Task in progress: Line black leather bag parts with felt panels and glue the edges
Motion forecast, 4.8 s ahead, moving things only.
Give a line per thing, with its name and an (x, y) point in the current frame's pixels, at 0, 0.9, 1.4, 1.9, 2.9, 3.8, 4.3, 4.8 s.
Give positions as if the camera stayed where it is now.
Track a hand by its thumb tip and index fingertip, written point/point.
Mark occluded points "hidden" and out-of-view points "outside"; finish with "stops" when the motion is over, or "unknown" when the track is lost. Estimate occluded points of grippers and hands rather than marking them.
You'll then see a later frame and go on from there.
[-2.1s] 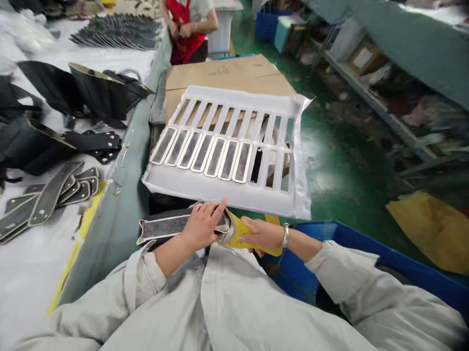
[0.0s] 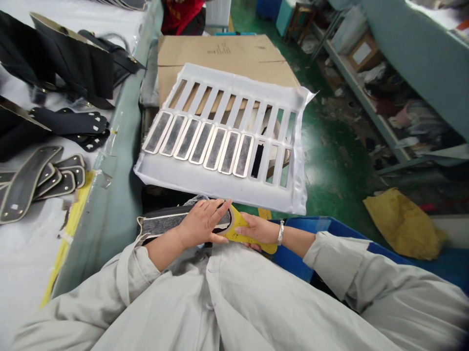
yellow plastic scraper tool: (244, 230) (255, 198) (256, 213) (257, 213) (257, 214) (238, 209) (247, 215) (241, 208)
left hand: (227, 240)/(231, 200) (225, 234)/(223, 203) (222, 233)/(222, 203) (222, 234)/(221, 204) (222, 235)/(221, 204) (218, 231)/(221, 203) (218, 236)/(219, 203) (217, 236)/(220, 206)
right hand: (233, 229)/(231, 227) (246, 191)/(240, 190) (248, 207)/(244, 206) unknown

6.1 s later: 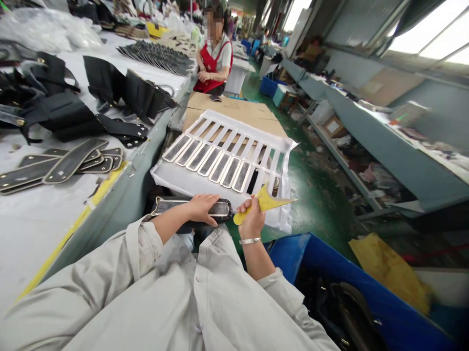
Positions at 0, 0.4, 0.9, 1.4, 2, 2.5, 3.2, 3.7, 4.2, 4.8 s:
yellow plastic scraper tool: (261, 204) (262, 209) hidden hidden (249, 218) (249, 215) (265, 192) (254, 185) (226, 174) (188, 196)
left hand: (217, 225)/(222, 198) (223, 218)/(223, 199) (222, 216)/(223, 198) (219, 233)/(222, 198) (228, 232)/(227, 199) (226, 229)/(227, 199) (227, 227)/(230, 201) (229, 223)/(228, 200) (225, 227)/(223, 198) (148, 201)/(167, 199)

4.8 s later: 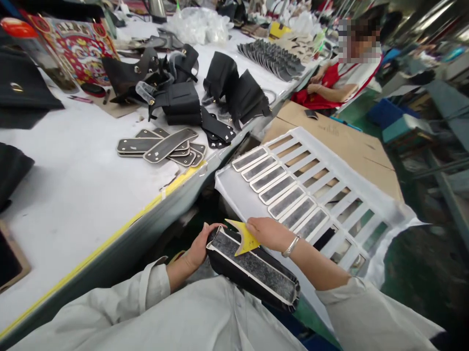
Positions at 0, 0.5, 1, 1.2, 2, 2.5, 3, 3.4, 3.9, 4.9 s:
yellow plastic scraper tool: (248, 239) (232, 224) (232, 229) (232, 230) (241, 246) (275, 271) (217, 299) (215, 286) (192, 268) (204, 251)
black leather bag with gray felt base: (253, 270) (251, 269) (255, 274) (256, 270) (259, 271) (247, 269) (246, 266) (245, 263) (249, 260) (255, 255)
left hand: (207, 224)/(223, 226) (199, 218)/(224, 228) (205, 225)/(215, 232) (207, 229)/(212, 233) (222, 226)/(229, 226) (223, 229)/(224, 228) unknown
right hand: (245, 224)/(249, 230) (215, 216)/(226, 218) (216, 220)/(225, 220) (218, 220)/(225, 221) (228, 228)/(236, 233) (263, 266)/(268, 270) (209, 288)/(215, 281) (209, 278)/(209, 277) (188, 255)/(186, 255) (204, 237)/(195, 242)

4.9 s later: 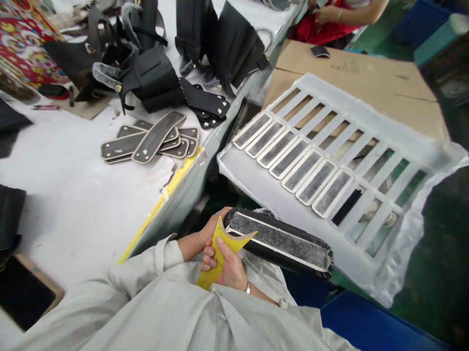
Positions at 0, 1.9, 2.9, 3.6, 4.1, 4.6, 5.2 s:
yellow plastic scraper tool: (221, 252) (226, 255) (260, 272) (226, 236) (270, 219) (280, 246) (280, 234)
black leather bag with gray felt base: (278, 243) (279, 245) (273, 255) (264, 250) (261, 253) (266, 260) (272, 245)
left hand: (236, 218)/(237, 216) (225, 228)/(234, 214) (220, 250)/(223, 220) (220, 238)/(226, 223) (224, 238)/(228, 221) (221, 239)/(223, 226) (220, 237)/(222, 229)
right hand: (218, 238)/(210, 243) (224, 242)/(213, 248) (258, 255)/(245, 254) (209, 229)/(207, 220) (259, 208)/(251, 211) (270, 234)/(262, 232) (269, 237)/(260, 235)

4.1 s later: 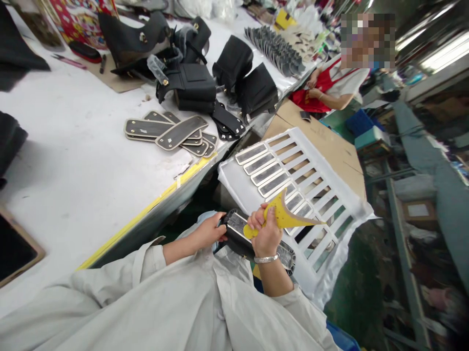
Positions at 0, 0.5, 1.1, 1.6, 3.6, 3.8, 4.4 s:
yellow plastic scraper tool: (277, 214) (270, 231) (266, 222) (269, 232) (221, 213) (258, 205) (367, 284)
black leather bag with gray felt base: (255, 245) (259, 248) (263, 239) (259, 248) (259, 245) (260, 246) (254, 245)
left hand: (228, 229)/(230, 217) (229, 228)/(229, 219) (225, 227)/(228, 221) (228, 230)/(226, 221) (229, 226)/(228, 216) (230, 224)/(230, 215) (240, 216)/(238, 212)
right hand: (271, 206)/(263, 208) (271, 227)/(262, 227) (270, 229)/(261, 229) (276, 232)/(266, 232) (226, 206)/(225, 202) (259, 199)/(251, 199) (368, 271)/(355, 267)

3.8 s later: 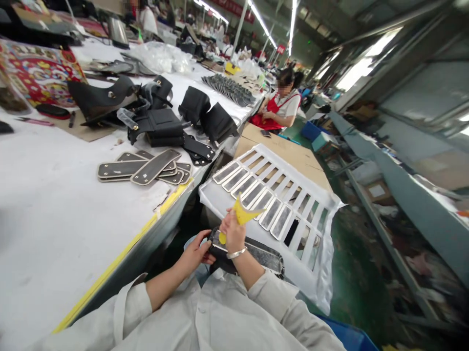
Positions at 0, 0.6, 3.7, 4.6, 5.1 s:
yellow plastic scraper tool: (239, 216) (338, 263) (62, 235) stops
black leather bag with gray felt base: (246, 255) (228, 255) (233, 245) stops
black studded oval leather panel: (155, 166) (155, 166) (159, 165) (253, 291) (261, 253)
left hand: (214, 240)/(214, 232) (222, 231)/(221, 228) (146, 182)/(150, 183) (209, 269)/(202, 267) (225, 237)/(222, 243)
right hand: (232, 210)/(227, 212) (335, 251)/(326, 250) (246, 273)/(245, 236) (273, 311)/(263, 267) (286, 266)/(285, 277)

